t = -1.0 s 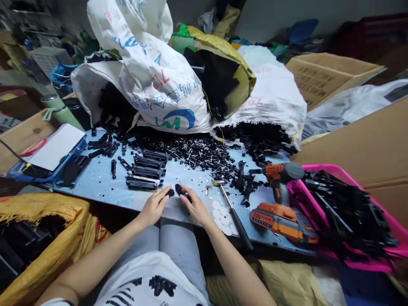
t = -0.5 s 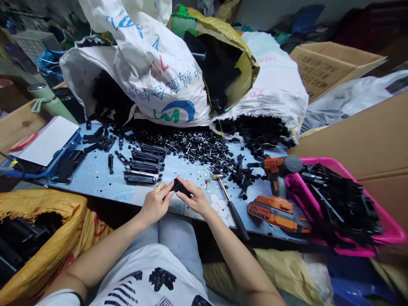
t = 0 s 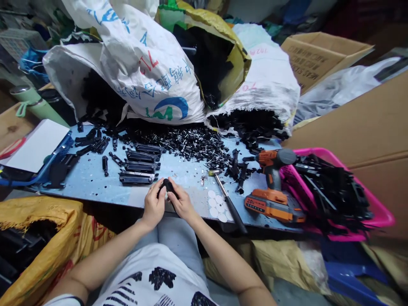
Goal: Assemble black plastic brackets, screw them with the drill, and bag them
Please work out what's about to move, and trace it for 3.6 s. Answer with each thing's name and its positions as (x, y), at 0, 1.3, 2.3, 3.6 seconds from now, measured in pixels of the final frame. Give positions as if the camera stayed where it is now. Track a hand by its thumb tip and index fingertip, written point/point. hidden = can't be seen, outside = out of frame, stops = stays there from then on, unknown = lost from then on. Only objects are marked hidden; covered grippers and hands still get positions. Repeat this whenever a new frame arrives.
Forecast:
black hinged plastic bracket: (168, 187) (177, 202) (174, 200) (173, 198)
left hand: (163, 188)/(164, 177) (181, 212)/(180, 192) (180, 155)/(180, 153) (152, 187)/(157, 190)
right hand: (169, 193)/(168, 178) (187, 208)/(191, 204) (200, 198)/(200, 193) (191, 195)/(190, 194)

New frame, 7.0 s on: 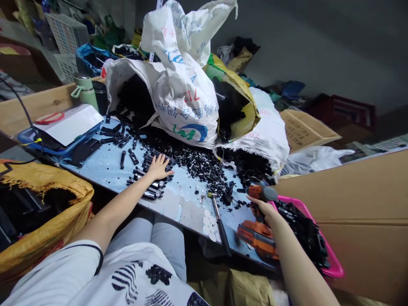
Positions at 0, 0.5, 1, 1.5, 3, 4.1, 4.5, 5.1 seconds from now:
orange cordless drill: (261, 217) (202, 156) (173, 136) hidden (134, 168) (192, 154) (190, 164) (185, 173)
left hand: (174, 171)/(168, 159) (178, 177)/(173, 162) (178, 177)/(172, 163) (178, 179)/(172, 164) (169, 189)/(166, 175) (163, 166)/(164, 158) (163, 175)/(165, 167) (154, 203)/(155, 180)
right hand: (245, 195)/(251, 198) (192, 161)/(195, 157) (169, 147)/(173, 145) unknown

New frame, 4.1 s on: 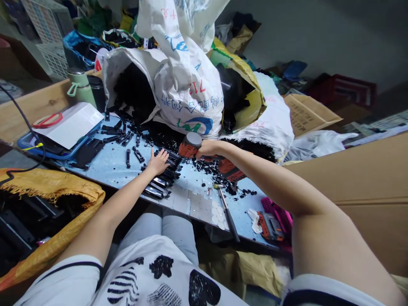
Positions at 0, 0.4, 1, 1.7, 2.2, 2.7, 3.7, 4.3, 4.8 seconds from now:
orange cordless drill: (205, 154) (204, 164) (200, 177) (191, 193) (251, 207) (294, 217) (273, 215) stops
bunch of black plastic brackets: hidden hidden hidden hidden (154, 190) (154, 190) (146, 186) (150, 188) (148, 201)
left hand: (169, 164)/(170, 156) (171, 173)/(172, 165) (165, 201)/(164, 179) (162, 198)/(162, 181) (163, 195)/(163, 178) (150, 185)/(146, 177) (139, 183)/(136, 178) (155, 184)/(149, 172) (157, 182)/(157, 180)
right hand: (197, 161)/(198, 159) (196, 168)/(198, 168) (192, 180)/(192, 178) (186, 195)/(187, 193) unknown

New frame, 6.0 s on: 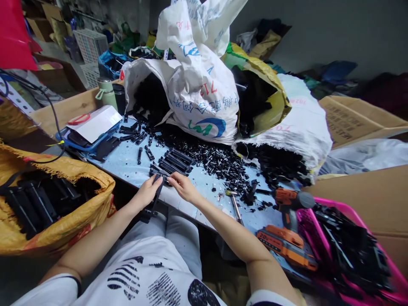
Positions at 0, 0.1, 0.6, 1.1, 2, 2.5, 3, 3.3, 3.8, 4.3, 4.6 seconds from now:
bunch of black plastic brackets: (153, 196) (154, 198) (152, 201) (155, 205) (156, 179) hidden hidden hidden hidden hidden hidden
white paper sheet: (96, 123) (96, 123) (96, 123) (96, 123) (96, 123) (96, 123) (96, 123) (98, 119) (92, 115) stops
left hand: (165, 178)/(166, 179) (166, 178)/(167, 181) (165, 176)/(165, 183) (168, 180)/(168, 189) (154, 171)/(158, 168) (102, 149)/(109, 143) (97, 142)/(94, 127) (100, 138)/(110, 132) (97, 137)/(101, 136) (120, 121)/(123, 124) (119, 105)/(122, 107)
right hand: (169, 175)/(168, 184) (172, 175)/(169, 184) (170, 189)/(171, 178) (174, 189)/(171, 183) (157, 187)/(158, 176) (164, 194)/(161, 183) stops

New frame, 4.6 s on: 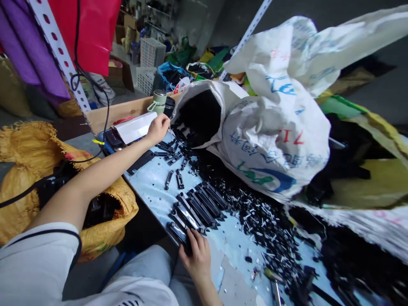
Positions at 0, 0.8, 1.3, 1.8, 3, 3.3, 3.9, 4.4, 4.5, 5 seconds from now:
black plastic bracket: (179, 237) (180, 237) (212, 251) (203, 261) (211, 257) (208, 252) (209, 254) (210, 259) (210, 260) (209, 256)
thin metal pin: hidden hidden hidden hidden (253, 288) (253, 288) (253, 288) (253, 288) (248, 284) (243, 283)
left hand: (168, 123)/(170, 126) (174, 236)/(174, 229) (223, 271)/(224, 239) (220, 243)/(221, 264) (238, 294)/(249, 266) (225, 281)/(238, 261) (224, 281)/(230, 269) (219, 276)/(223, 266) (219, 275)/(224, 265) (234, 285)/(226, 266)
right hand: (183, 244)/(187, 229) (199, 248)/(196, 248) (236, 278)/(232, 276) (264, 290)/(252, 289) (229, 278)/(222, 269) (220, 274)/(216, 270) (226, 280)/(220, 273) (237, 291)/(236, 279) (234, 284)/(232, 278) (238, 276)/(234, 273)

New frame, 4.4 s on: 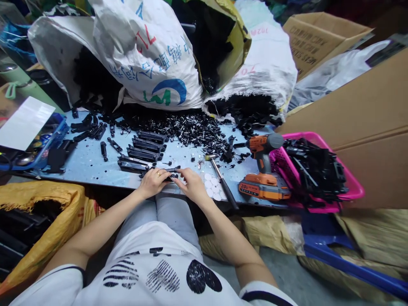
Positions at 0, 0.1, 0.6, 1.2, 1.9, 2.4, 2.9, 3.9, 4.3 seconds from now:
black plastic bracket: (162, 178) (162, 178) (160, 176) (168, 183) (168, 182) (163, 179) (149, 172) (137, 177) (154, 171)
thin metal pin: (174, 168) (174, 169) (173, 171) (177, 192) (178, 192) (174, 184) (165, 162) (161, 164) hidden
left hand: (169, 181)/(171, 174) (169, 181)/(171, 174) (176, 178)/(172, 173) (178, 179)/(179, 175) (178, 179)/(177, 177) (173, 173)/(171, 173) (152, 165)/(150, 166) (139, 171)/(136, 171) (161, 173)/(158, 169)
right hand: (176, 179)/(176, 174) (173, 177)/(173, 175) (174, 171)/(174, 172) (176, 170)/(179, 172) (179, 168)/(180, 165) (182, 170)/(185, 177) (195, 191)/(197, 197) (184, 200)/(183, 203) (230, 180)/(231, 178)

